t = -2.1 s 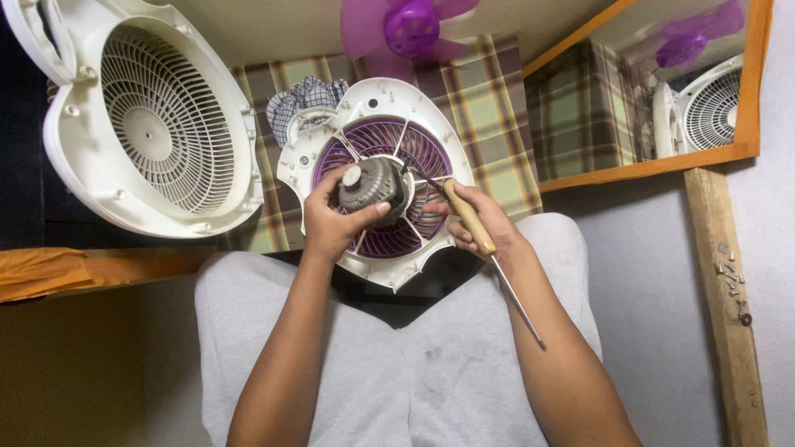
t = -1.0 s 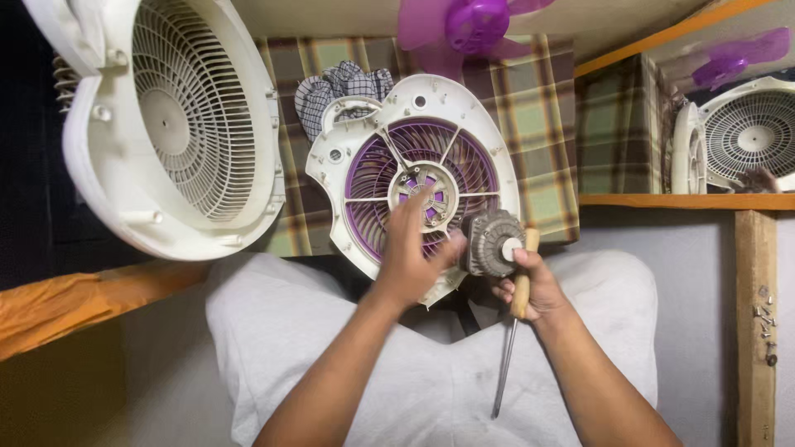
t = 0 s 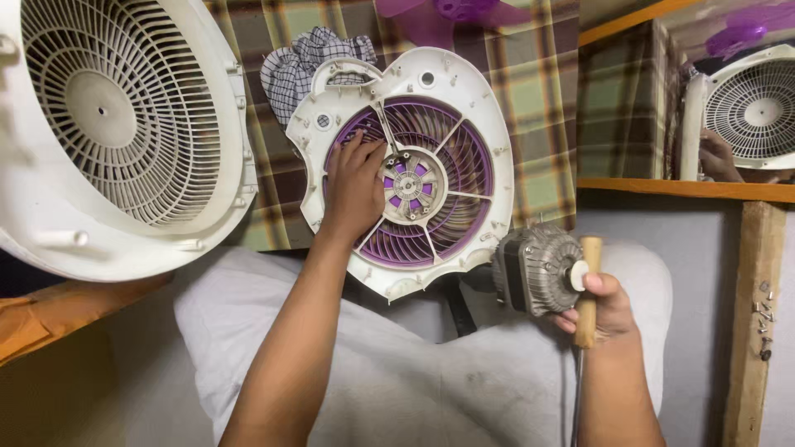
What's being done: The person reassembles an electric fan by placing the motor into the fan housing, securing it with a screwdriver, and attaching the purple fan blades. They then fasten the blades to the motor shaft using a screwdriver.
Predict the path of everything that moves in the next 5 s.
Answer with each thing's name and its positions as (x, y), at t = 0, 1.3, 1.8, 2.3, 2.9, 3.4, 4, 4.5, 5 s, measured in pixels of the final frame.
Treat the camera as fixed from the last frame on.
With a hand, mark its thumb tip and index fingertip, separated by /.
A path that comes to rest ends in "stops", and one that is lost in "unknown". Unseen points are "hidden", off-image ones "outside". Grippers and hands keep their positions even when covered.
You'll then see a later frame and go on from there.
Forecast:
gray metal fan motor: (539, 271) (508, 231) (501, 194) (497, 186) (533, 171) (532, 167) (501, 164) (501, 154) (496, 156)
wooden-handled screwdriver: (584, 345) (550, 311) (526, 278) (518, 271) (543, 262) (541, 257) (521, 253) (517, 240) (514, 239)
white fan housing with purple grille: (405, 176) (414, 197) stops
left hand: (375, 175)/(384, 144) (391, 180)/(402, 157) (408, 190)/(402, 170) (406, 184)/(404, 171) (413, 206)/(405, 161) (404, 207)/(401, 137) (387, 196)/(389, 150) (365, 171)/(378, 158) (383, 192)/(386, 166)
right hand: (592, 280)/(554, 268) (543, 244)/(514, 183) (538, 205)/(510, 199) (536, 194)/(502, 193) (576, 181)/(538, 177) (577, 178)/(541, 173) (535, 169)/(506, 173) (528, 156)/(504, 161) (521, 156)/(499, 162)

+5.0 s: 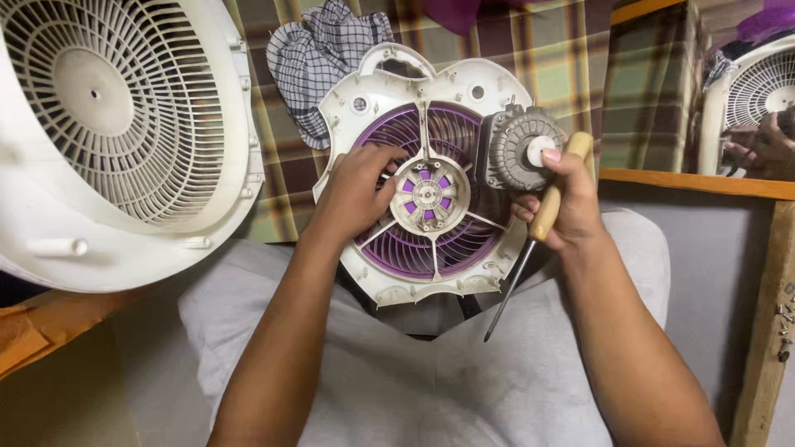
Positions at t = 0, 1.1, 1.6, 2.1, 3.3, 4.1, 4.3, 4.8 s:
gray metal fan motor: (522, 150) (461, 196) (444, 187) (441, 194) (435, 187) stops
wooden-handled screwdriver: (534, 240) (494, 269) (511, 268) (515, 269) (502, 262) (504, 257) stops
left hand: (398, 182)/(402, 155) (456, 246)/(449, 144) (452, 231)/(442, 153) (442, 232)/(442, 159) (435, 236)/(422, 146) (424, 234)/(411, 159) stops
right hand: (550, 153)/(523, 157) (476, 195)/(477, 160) (475, 182)/(480, 148) (461, 196)/(465, 167) (454, 198)/(464, 171) (458, 192)/(469, 169) (454, 193)/(467, 175) (456, 189)/(472, 168)

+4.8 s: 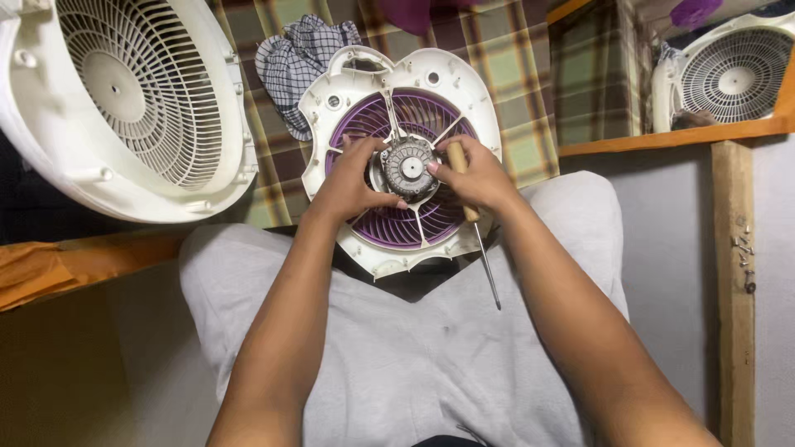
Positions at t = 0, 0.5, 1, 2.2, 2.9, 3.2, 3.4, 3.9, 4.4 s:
wooden-handled screwdriver: (475, 222) (465, 223) (459, 220) (485, 229) (469, 258) (472, 263) (470, 263) (470, 258) (479, 224)
left hand: (404, 207)/(386, 146) (402, 199)/(380, 143) (403, 198)/(379, 141) (395, 227)/(374, 174) (397, 226)/(379, 190) stops
right hand: (426, 166)/(438, 150) (425, 161)/(438, 144) (425, 158)/(439, 143) (491, 171)/(491, 166) (451, 195)/(443, 193) (447, 199)/(435, 188) (445, 197)/(436, 187) (445, 191)/(435, 178) (507, 163)/(498, 160)

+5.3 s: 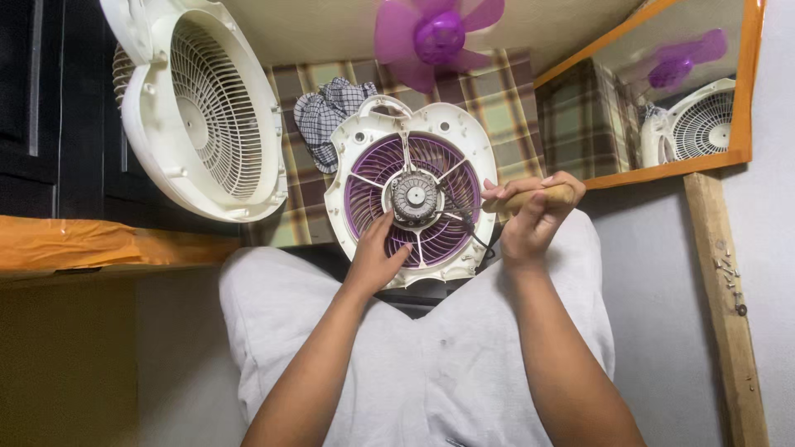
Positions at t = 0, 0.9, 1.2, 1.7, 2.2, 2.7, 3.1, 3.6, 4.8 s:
wooden-handled screwdriver: (503, 205) (480, 207) (475, 207) (475, 217) (458, 218) (454, 215) (453, 203) (454, 208) (469, 194)
left hand: (410, 248)/(390, 211) (401, 260)/(388, 216) (395, 271)/(389, 235) (397, 274)/(392, 235) (396, 274)/(393, 226) (397, 271)/(389, 221) (397, 269)/(389, 221) (394, 269)/(390, 220) (398, 273)/(386, 231)
right hand: (539, 200)/(539, 187) (485, 203)/(480, 202) (480, 216)/(475, 207) (483, 231)/(488, 216) (468, 237)/(484, 208) (459, 222)/(479, 205) (473, 209)/(484, 180) (483, 219)/(480, 184) (497, 183)/(503, 155)

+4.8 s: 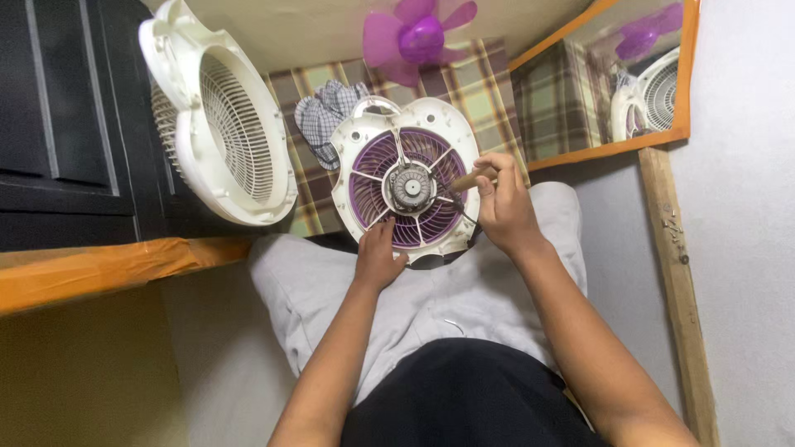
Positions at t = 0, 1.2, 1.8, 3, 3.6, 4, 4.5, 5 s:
wooden-handled screwdriver: (457, 185) (468, 194) (434, 197) (414, 167) (411, 164) (399, 161) (378, 153) (369, 142)
right hand: (478, 175)/(481, 153) (478, 200)/(503, 182) (442, 202)/(459, 181) (421, 169)/(433, 147) (417, 169)/(430, 146) (411, 163)/(405, 137) (398, 150)/(364, 109) (381, 152)/(361, 112)

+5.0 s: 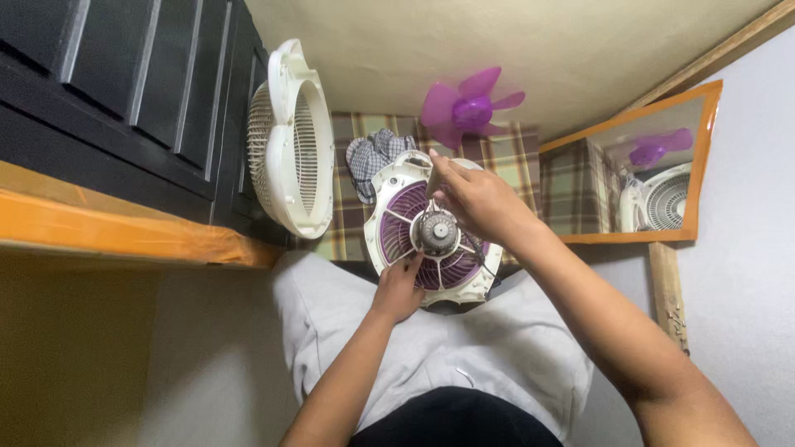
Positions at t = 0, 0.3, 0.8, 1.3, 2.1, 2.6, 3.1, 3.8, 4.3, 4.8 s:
wooden-handled screwdriver: (432, 187) (436, 196) (440, 203) (451, 204) (453, 205) (456, 201) (455, 198) (454, 186) (489, 212) (433, 270)
left hand: (421, 292)/(419, 250) (421, 291)/(421, 251) (419, 291)/(423, 250) (426, 280)/(418, 246) (449, 216)/(444, 198) (449, 214)/(452, 192) (444, 212)/(446, 191) (449, 200)/(450, 171) (483, 233)/(484, 196) (436, 281)/(427, 262)
right hand: (439, 198)/(433, 161) (441, 194)/(440, 176) (445, 206)/(441, 187) (453, 211)/(452, 190) (443, 211)/(459, 188) (441, 210)/(464, 191) (442, 204)/(460, 185) (456, 199)/(463, 169) (487, 228)/(497, 200) (480, 274)/(480, 262)

